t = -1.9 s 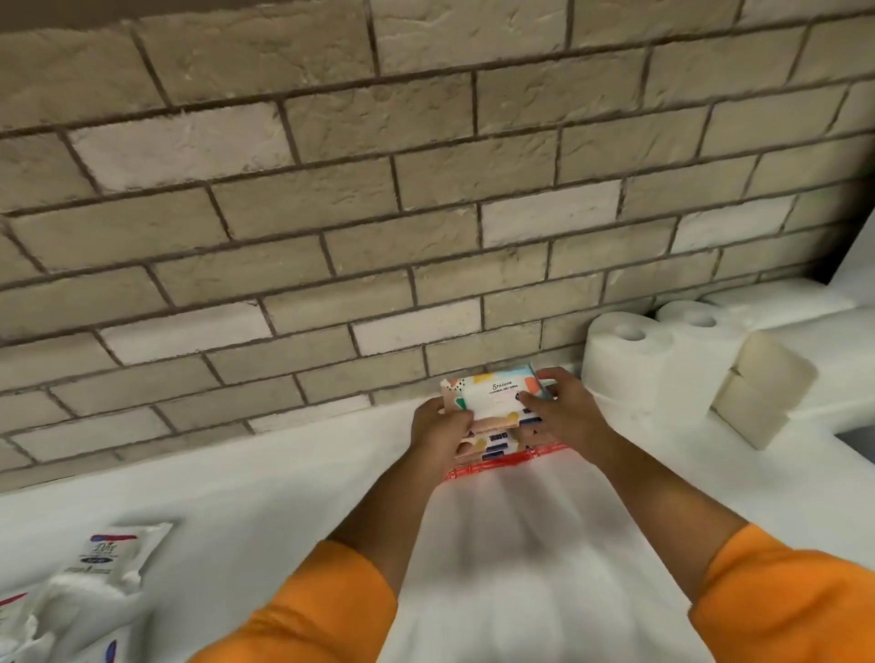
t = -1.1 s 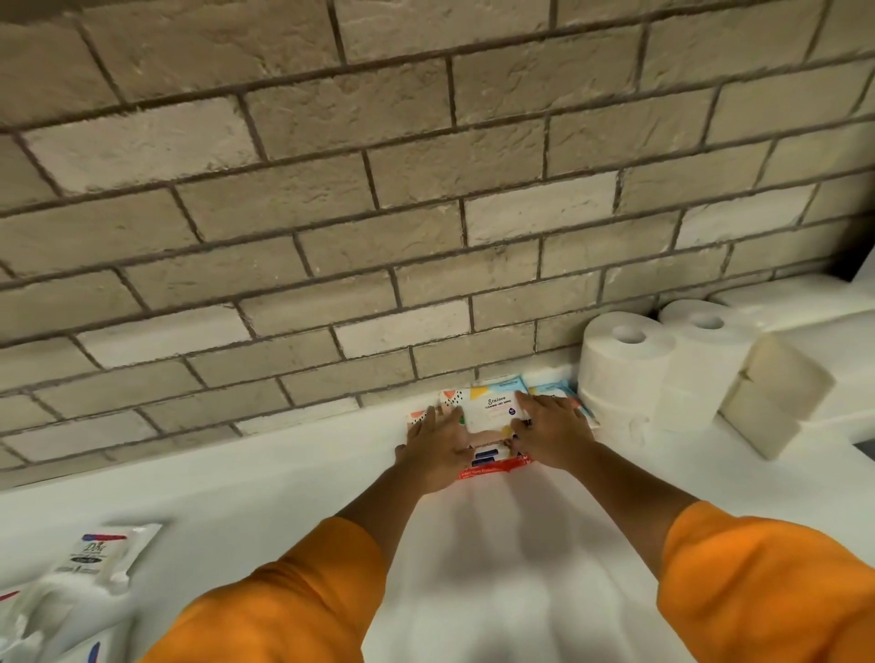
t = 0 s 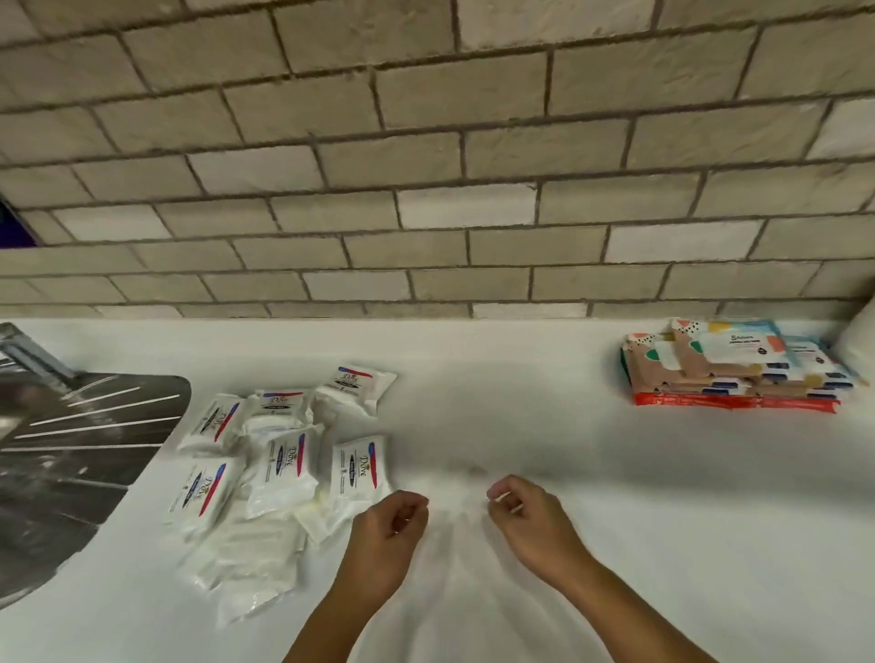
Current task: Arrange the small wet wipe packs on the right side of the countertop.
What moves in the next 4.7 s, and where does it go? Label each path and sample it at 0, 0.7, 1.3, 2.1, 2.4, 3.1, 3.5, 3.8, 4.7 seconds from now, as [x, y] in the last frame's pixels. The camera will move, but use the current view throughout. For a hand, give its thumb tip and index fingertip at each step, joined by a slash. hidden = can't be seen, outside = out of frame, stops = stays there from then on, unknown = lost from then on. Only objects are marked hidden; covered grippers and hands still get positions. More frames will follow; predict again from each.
small white Dove wipe pack: [360, 470] [360, 467] [371, 487] [463, 528] [513, 447] [581, 370] stops
small white Dove wipe pack: [286, 468] [286, 468] [286, 454] [311, 483] [337, 452] [437, 445] [500, 419] [519, 376] [522, 374]
left hand: [421, 518]/[433, 510] [277, 492]/[257, 476] [318, 475]/[258, 444] [338, 500]/[340, 488] [365, 456]/[365, 450] [469, 441]/[468, 439] [500, 427]/[503, 415] [523, 380]/[515, 378] [469, 423]/[469, 418]
right hand: [492, 505]/[487, 503] [326, 490]/[362, 451] [344, 526]/[386, 467] [438, 561]/[466, 486] [502, 479]/[517, 428] [584, 391]/[584, 363] [578, 422]/[575, 400] [566, 454]/[568, 440] [564, 458]/[557, 450]

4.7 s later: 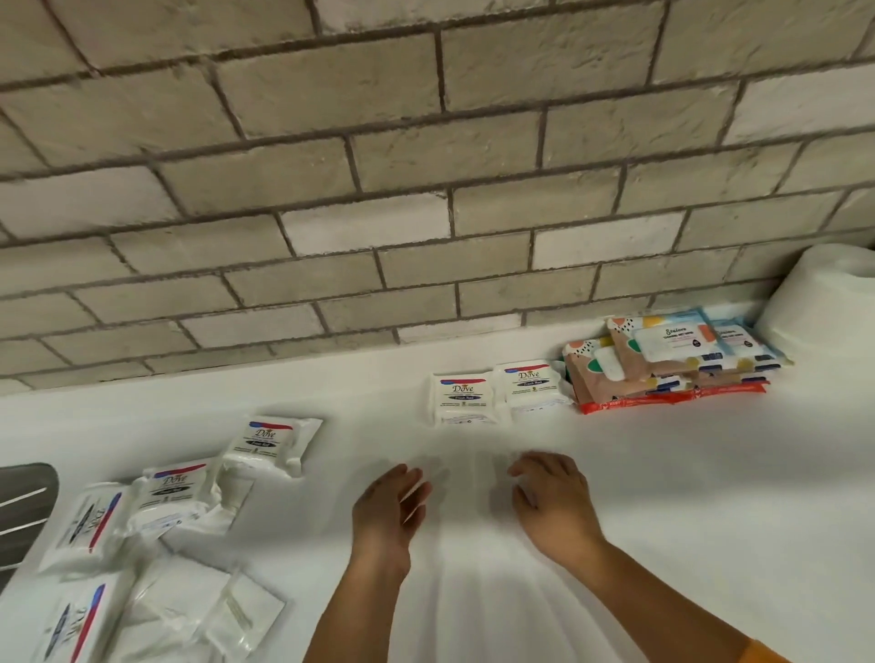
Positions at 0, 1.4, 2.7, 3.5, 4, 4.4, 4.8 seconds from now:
small white Dove wipe pack: [75, 622] [69, 616] [175, 569] [447, 399] [453, 383] [463, 388] [462, 384]
small white Dove wipe pack: [272, 442] [272, 442] [336, 499] [512, 364] [517, 371] stops
left hand: [407, 478]/[407, 470] [84, 643]/outside [181, 576]/[174, 551] [442, 405]/[441, 400] [471, 413]/[459, 403] [473, 393]/[473, 399] [476, 392]/[477, 394]
right hand: [517, 497]/[509, 485] [281, 548]/[279, 530] [321, 555]/[331, 505] [507, 391]/[512, 349] [534, 396]/[521, 365] [521, 408]/[521, 362] [527, 393]/[520, 359]

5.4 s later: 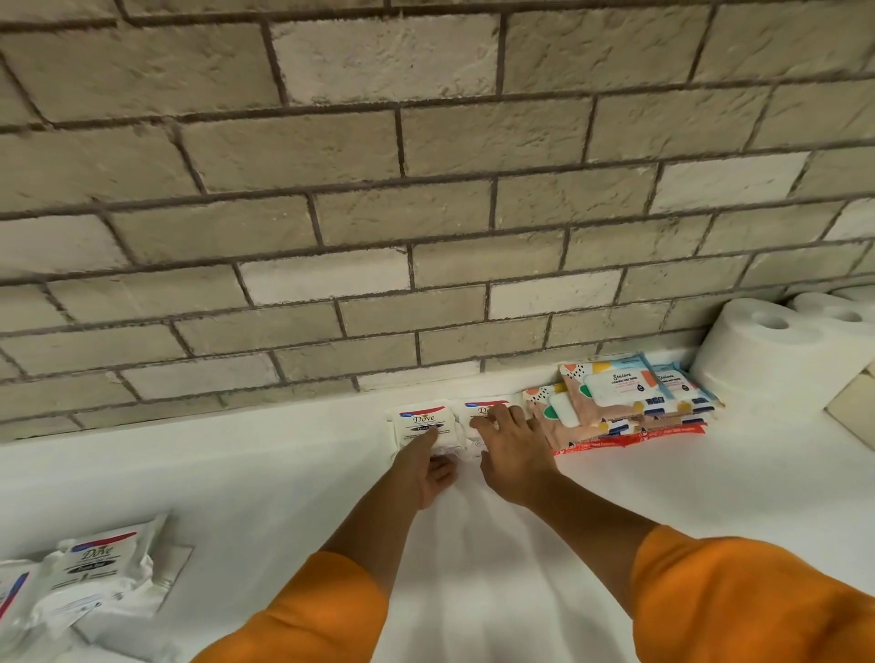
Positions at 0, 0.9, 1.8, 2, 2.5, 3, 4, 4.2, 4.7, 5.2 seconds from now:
small white Dove wipe pack: [11, 596] [11, 596] [15, 587] [6, 595] [6, 574] [140, 529] [420, 411] stops
small white Dove wipe pack: [96, 565] [96, 565] [88, 568] [86, 566] [134, 545] [288, 508] [493, 403] stops
left hand: [444, 433]/[446, 444] [223, 573]/[238, 571] [35, 611]/outside [30, 632]/outside [39, 607]/outside [180, 548]/[177, 537] [430, 413]/[426, 420] [433, 413]/[419, 438] [433, 416]/[412, 427] [435, 418]/[414, 426]
right hand: [483, 459]/[478, 427] [308, 552]/[305, 546] [85, 623]/[121, 516] [91, 611]/[119, 521] [139, 581]/[150, 502] [299, 541]/[309, 471] [503, 429]/[489, 389] [506, 424]/[487, 387] [499, 437]/[488, 385] [471, 471]/[472, 446]

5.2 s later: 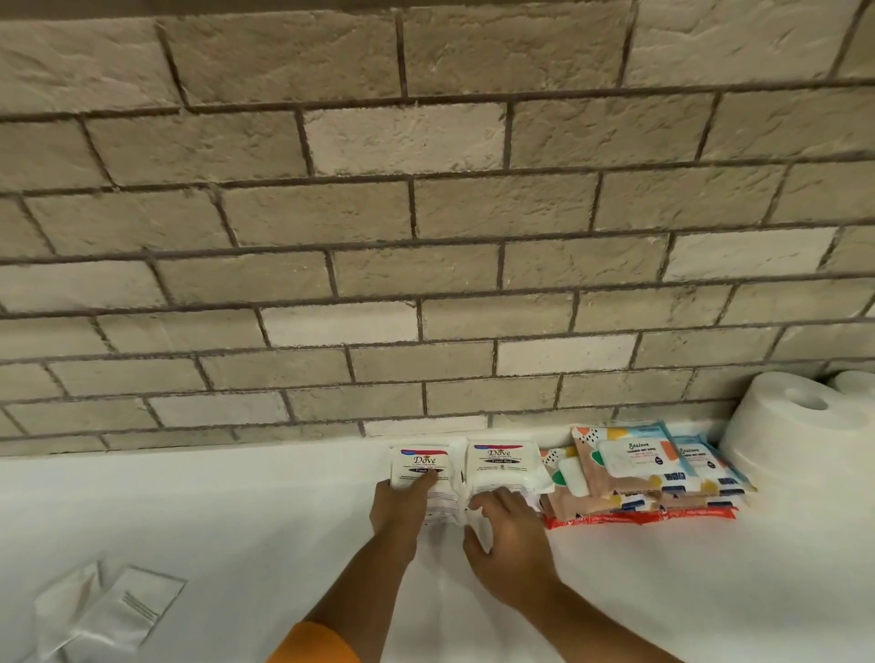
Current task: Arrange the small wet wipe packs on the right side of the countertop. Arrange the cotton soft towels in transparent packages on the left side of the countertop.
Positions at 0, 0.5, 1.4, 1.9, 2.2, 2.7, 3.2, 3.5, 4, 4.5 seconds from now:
left hand: [436, 472]/[415, 478] [437, 471]/[394, 490] [398, 557]/[408, 563] outside outside outside outside outside outside outside
right hand: [467, 534]/[471, 506] [484, 523]/[480, 513] [436, 576]/[428, 577] outside outside outside outside outside outside outside

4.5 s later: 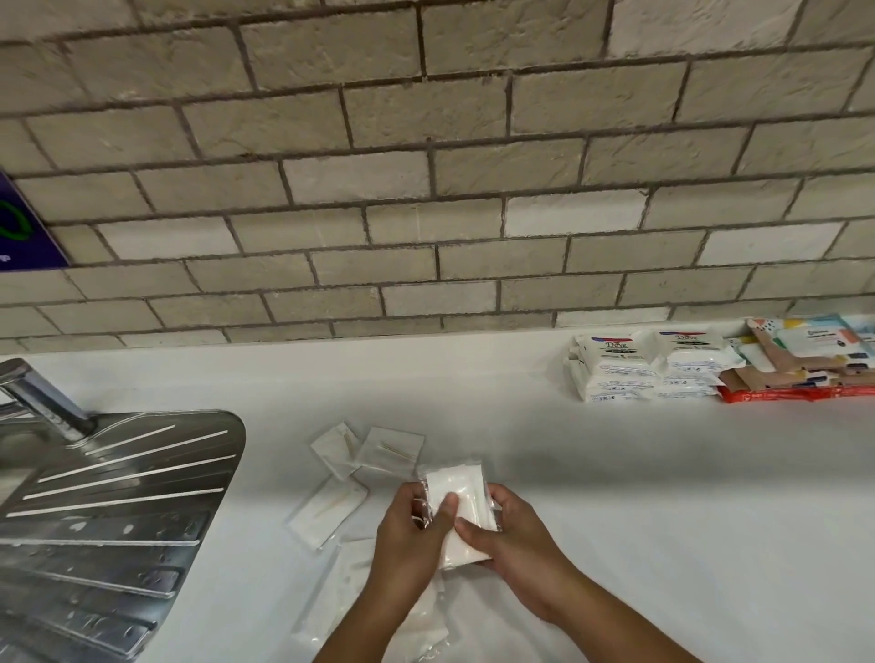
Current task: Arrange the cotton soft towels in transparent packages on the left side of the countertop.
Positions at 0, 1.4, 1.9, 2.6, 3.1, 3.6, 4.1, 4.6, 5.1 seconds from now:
cotton towel in clear packet: [462, 514] [474, 498] [488, 485] [510, 460] [536, 410] [547, 388] [548, 382] [552, 389] [552, 389]
cotton towel in clear packet: [455, 510] [469, 495] [484, 482] [508, 458] [536, 410] [547, 388] [548, 382] [552, 389] [552, 389]
cotton towel in clear packet: [328, 511] [455, 477] [480, 478] [504, 455] [536, 410] [547, 388] [548, 382] [552, 389] [552, 389]
cotton towel in clear packet: [390, 451] [390, 451] [390, 451] [390, 451] [390, 451] [390, 451] [390, 451] [390, 451] [405, 481]
cotton towel in clear packet: [336, 448] [336, 448] [336, 448] [336, 448] [336, 448] [336, 448] [336, 448] [337, 444] [330, 487]
left hand: [450, 495]/[443, 500] [450, 475]/[444, 482] [479, 479]/[470, 450] [515, 449]/[492, 439] [495, 442]/[484, 433] [451, 438]/[449, 428] [432, 440]/[434, 432] [356, 463]/[357, 441] [352, 510]/[320, 483]
right hand: [456, 524]/[460, 497] [484, 501]/[465, 483] [500, 476]/[481, 467] [527, 491]/[523, 476] [549, 433]/[546, 427] [560, 430]/[546, 405] [546, 414]/[532, 395] [445, 460]/[428, 431] [422, 531]/[415, 496]

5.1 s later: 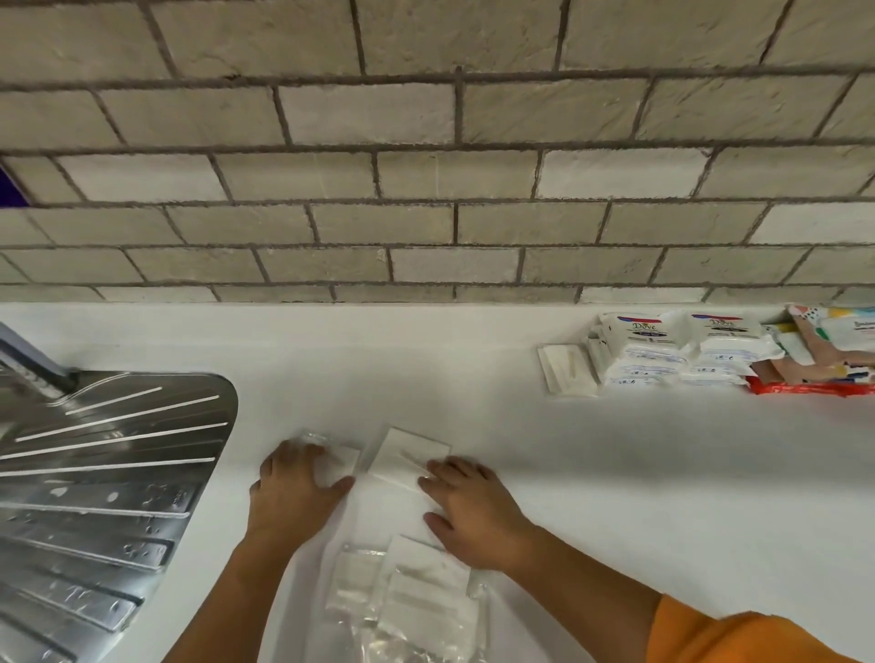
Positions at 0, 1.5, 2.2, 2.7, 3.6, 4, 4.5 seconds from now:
cotton towel in clear packet: [409, 461] [470, 445] [455, 433] [510, 387] [526, 362] [524, 369] [524, 369]
cotton towel in clear packet: [328, 462] [413, 458] [453, 436] [509, 389] [526, 362] [524, 369] [524, 369]
left hand: [351, 490]/[318, 459] [426, 457]/[363, 453] [443, 457]/[437, 444] [494, 415]/[498, 413] [517, 389]/[509, 369] [501, 405]/[493, 385] [420, 514]/[413, 502]
right hand: [427, 518]/[420, 479] [490, 453]/[482, 440] [475, 450]/[480, 454] [517, 420]/[511, 406] [545, 397]/[541, 378] [537, 419]/[523, 389] [453, 606]/[460, 553]

